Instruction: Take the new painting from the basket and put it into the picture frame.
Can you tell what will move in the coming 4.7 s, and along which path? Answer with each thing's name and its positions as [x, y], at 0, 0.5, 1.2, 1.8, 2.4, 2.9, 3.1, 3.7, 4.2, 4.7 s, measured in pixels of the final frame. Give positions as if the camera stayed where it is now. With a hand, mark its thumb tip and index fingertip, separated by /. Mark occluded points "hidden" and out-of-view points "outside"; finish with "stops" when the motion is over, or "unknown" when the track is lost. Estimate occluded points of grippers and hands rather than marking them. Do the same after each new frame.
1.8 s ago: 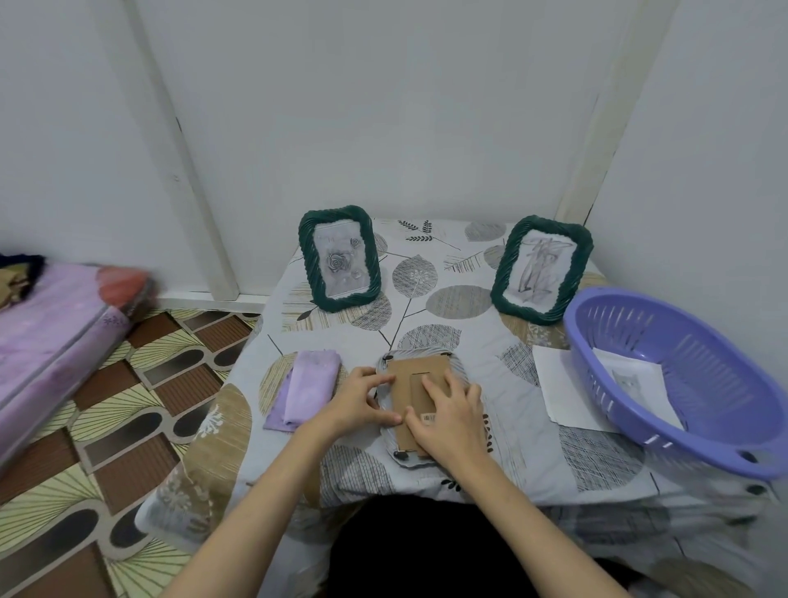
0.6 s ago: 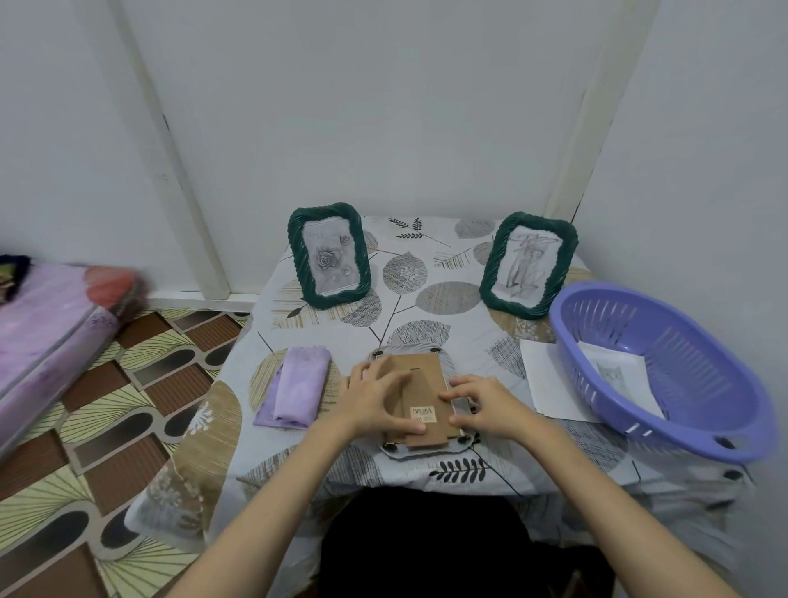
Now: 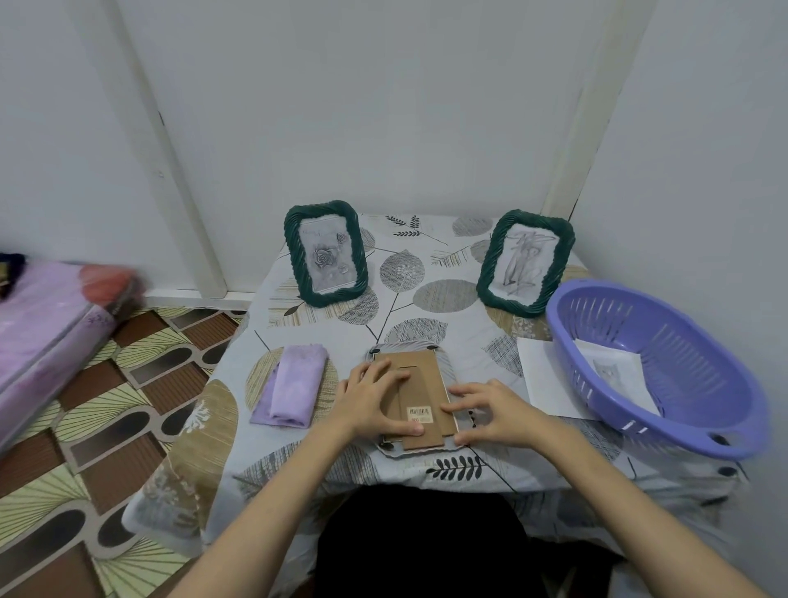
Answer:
left hand: [421, 429]/[410, 370] [420, 429]/[410, 371] [391, 445]/[392, 395] [392, 413]/[388, 379] [411, 377]/[387, 343] [416, 384]/[385, 339] [416, 383]/[384, 339] [398, 361]/[390, 344] [399, 362]/[387, 341] [401, 381]/[386, 351]
right hand: [450, 439]/[440, 402] [450, 428]/[438, 409] [430, 438]/[421, 398] [428, 432]/[422, 394] [433, 370]/[448, 341] [429, 362]/[436, 339] [428, 361]/[438, 335] [430, 362]/[433, 348] [431, 362]/[435, 347] [420, 391]/[425, 359]

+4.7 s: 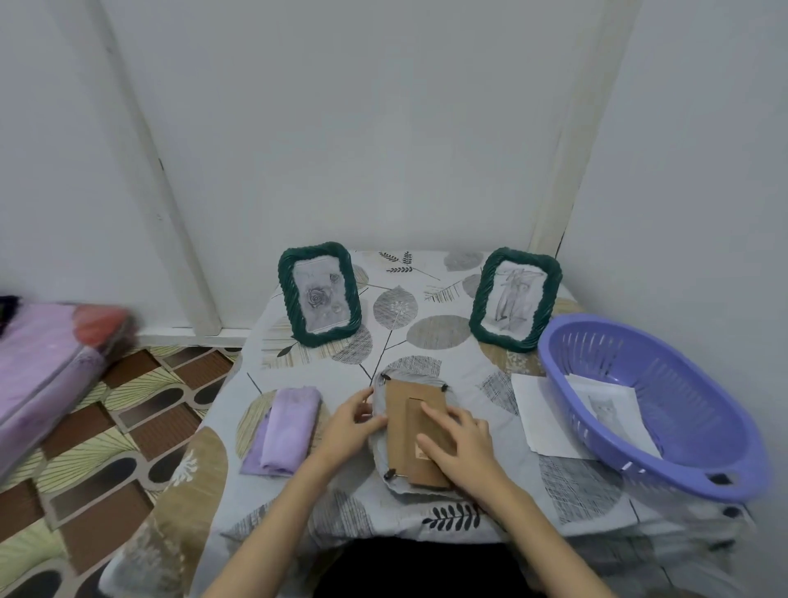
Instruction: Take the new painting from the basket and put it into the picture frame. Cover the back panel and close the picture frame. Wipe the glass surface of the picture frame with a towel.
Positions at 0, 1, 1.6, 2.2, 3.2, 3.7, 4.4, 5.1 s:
purple towel: [283, 430] [283, 430] [292, 425] [306, 421] [438, 436] [402, 419] [396, 412] [402, 431]
left hand: [395, 424]/[380, 392] [401, 455]/[382, 405] [307, 409]/[269, 401] [316, 408]/[303, 404] [402, 446]/[380, 397] [390, 487]/[379, 397] [391, 487]/[373, 394] [386, 493]/[378, 397]
right hand: [415, 435]/[419, 401] [455, 461]/[460, 417] [450, 466]/[458, 434] [446, 463]/[456, 422] [430, 464]/[435, 451] [390, 435]/[378, 416] [386, 413]/[377, 392] [399, 434]/[387, 429]

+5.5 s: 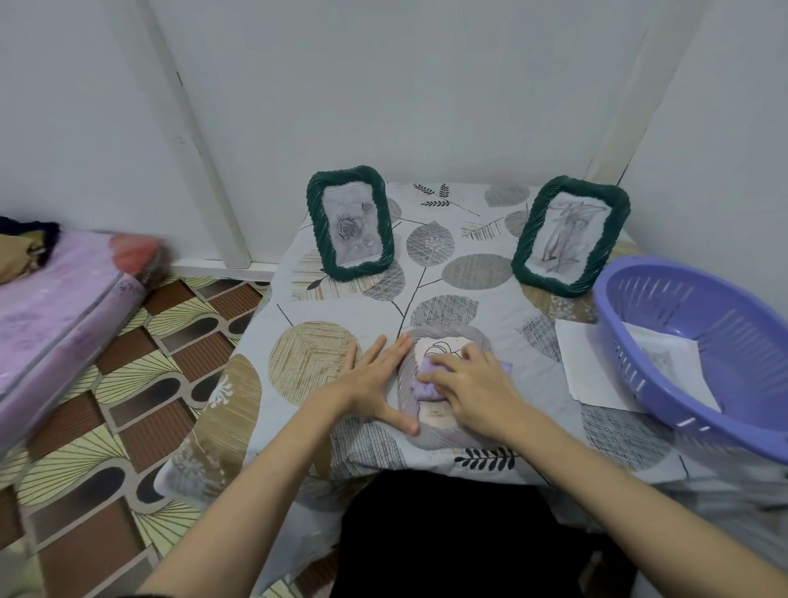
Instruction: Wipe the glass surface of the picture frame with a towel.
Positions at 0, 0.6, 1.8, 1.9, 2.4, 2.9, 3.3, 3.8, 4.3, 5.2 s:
purple towel: [438, 379] [458, 410] [444, 360] [461, 354] [425, 351] [432, 390] [429, 400] [452, 414] [430, 383] [396, 343]
left hand: [419, 429]/[413, 334] [420, 430]/[413, 335] [420, 432]/[413, 337] [420, 432]/[415, 336] [420, 430]/[413, 336] [418, 429]/[413, 336] [417, 429]/[413, 336] [418, 428]/[413, 335] [419, 428]/[413, 336] [389, 354]/[397, 313]
right hand: [443, 390]/[425, 385] [466, 428]/[442, 419] [446, 354]/[446, 346] [465, 343]/[464, 345] [422, 341]/[420, 332] [424, 378]/[420, 376] [422, 391]/[413, 380] [449, 414]/[439, 393] [426, 383]/[422, 368] [486, 375]/[488, 343]

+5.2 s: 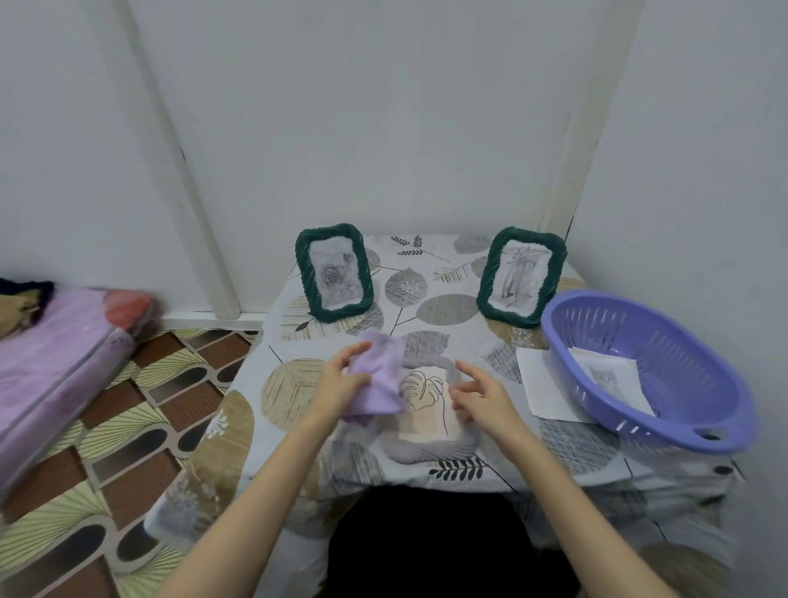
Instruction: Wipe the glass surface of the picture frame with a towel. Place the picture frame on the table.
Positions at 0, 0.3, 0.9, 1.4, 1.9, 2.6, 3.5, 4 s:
gray picture frame: [425, 408] [423, 408] [435, 379] [453, 319] [440, 298] [429, 267] stops
purple towel: [376, 375] [328, 383] [318, 392] stops
left hand: [368, 380]/[374, 344] [355, 400]/[338, 372] [414, 404]/[383, 346] [420, 336]/[403, 284] [414, 314]/[396, 267] [410, 280]/[400, 243] [434, 264]/[429, 235] [498, 302]/[491, 261]
right hand: [453, 395]/[454, 367] [456, 409]/[460, 376] [474, 405]/[506, 349] [473, 332]/[489, 279] [464, 286]/[477, 220] [453, 259]/[448, 222] [477, 238]/[479, 199] [548, 287]/[561, 243]

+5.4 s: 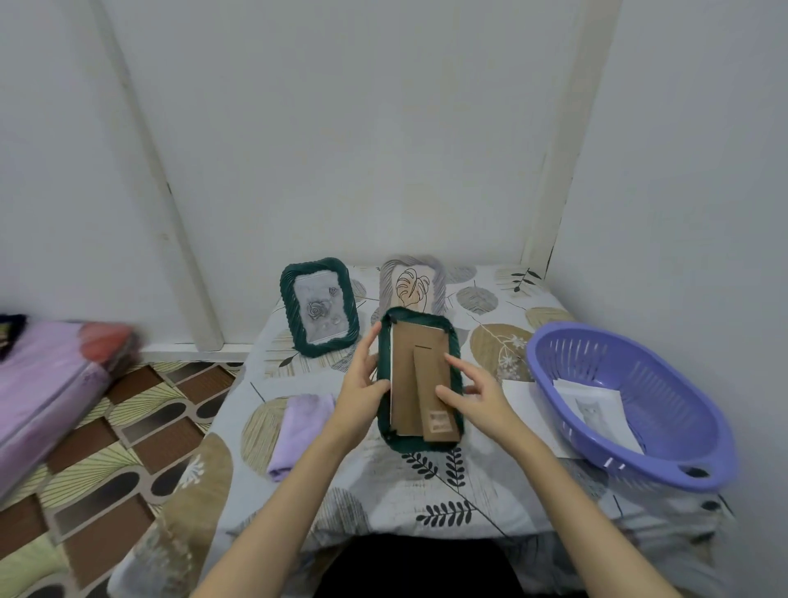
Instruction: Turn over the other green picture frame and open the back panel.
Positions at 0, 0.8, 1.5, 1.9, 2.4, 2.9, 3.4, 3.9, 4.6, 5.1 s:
green picture frame: [419, 380] [417, 442] [418, 443] [418, 444] [417, 443] [418, 442] [416, 442] [417, 443] [404, 442] [404, 443]
brown cardboard back panel: [421, 380] [415, 441] [417, 442] [416, 443] [415, 444] [416, 440] [416, 440] [417, 441] [401, 436] [406, 428]
left hand: [391, 384]/[385, 323] [383, 453]/[379, 420] [397, 497]/[390, 475] [397, 498]/[393, 478] [396, 495]/[393, 482] [400, 424]/[373, 396] [397, 427]/[384, 392] [399, 430]/[385, 389] [370, 431]/[364, 403] [370, 433]/[373, 409]
right hand: [433, 388]/[439, 353] [434, 479]/[443, 435] [445, 503]/[449, 479] [445, 503]/[446, 477] [444, 502]/[446, 469] [427, 418]/[443, 392] [413, 428]/[433, 393] [411, 430]/[431, 390] [385, 451]/[421, 422] [399, 440]/[425, 417]

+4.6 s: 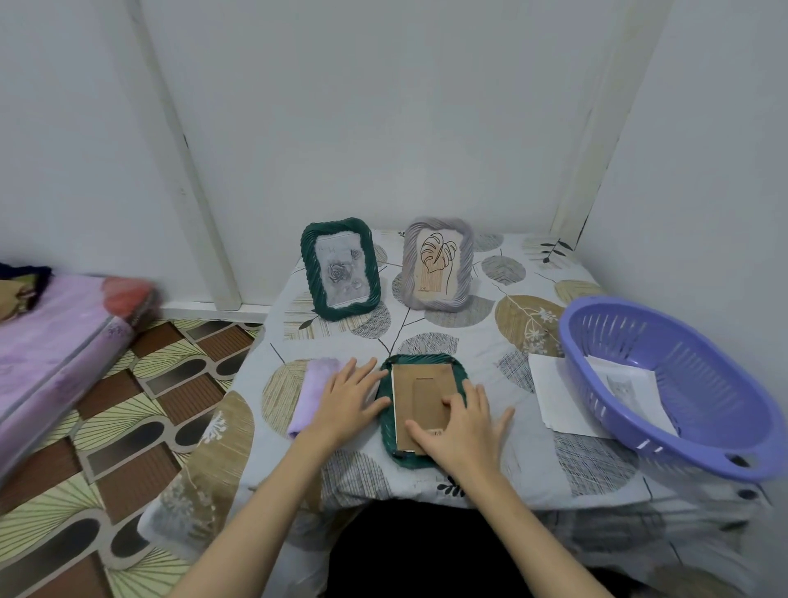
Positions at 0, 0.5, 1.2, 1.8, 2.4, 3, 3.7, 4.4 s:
green picture frame: [426, 411] [427, 411] [408, 408] stops
brown cardboard back panel: [425, 404] [430, 398] [505, 404] [496, 421] stops
white-backed paper picture: hidden hidden [409, 403] [410, 404] [406, 404] [460, 366] [567, 386] [576, 392]
purple plastic basket: [674, 382] [674, 382] [674, 382] [674, 382] [674, 382] [674, 382] [698, 371] [677, 377]
left hand: [393, 398]/[386, 369] [393, 400]/[395, 376] [357, 416]/[371, 388] [397, 418]/[375, 383] [406, 422]/[382, 386] [436, 395]/[437, 351] [541, 393]/[539, 357] [540, 388]/[531, 364]
right hand: [407, 418]/[444, 392] [422, 409]/[449, 387] [493, 415]/[522, 400] [419, 438]/[428, 398] [422, 419]/[425, 395] [488, 382]/[487, 351] [641, 383]/[624, 351] [602, 398]/[584, 364]

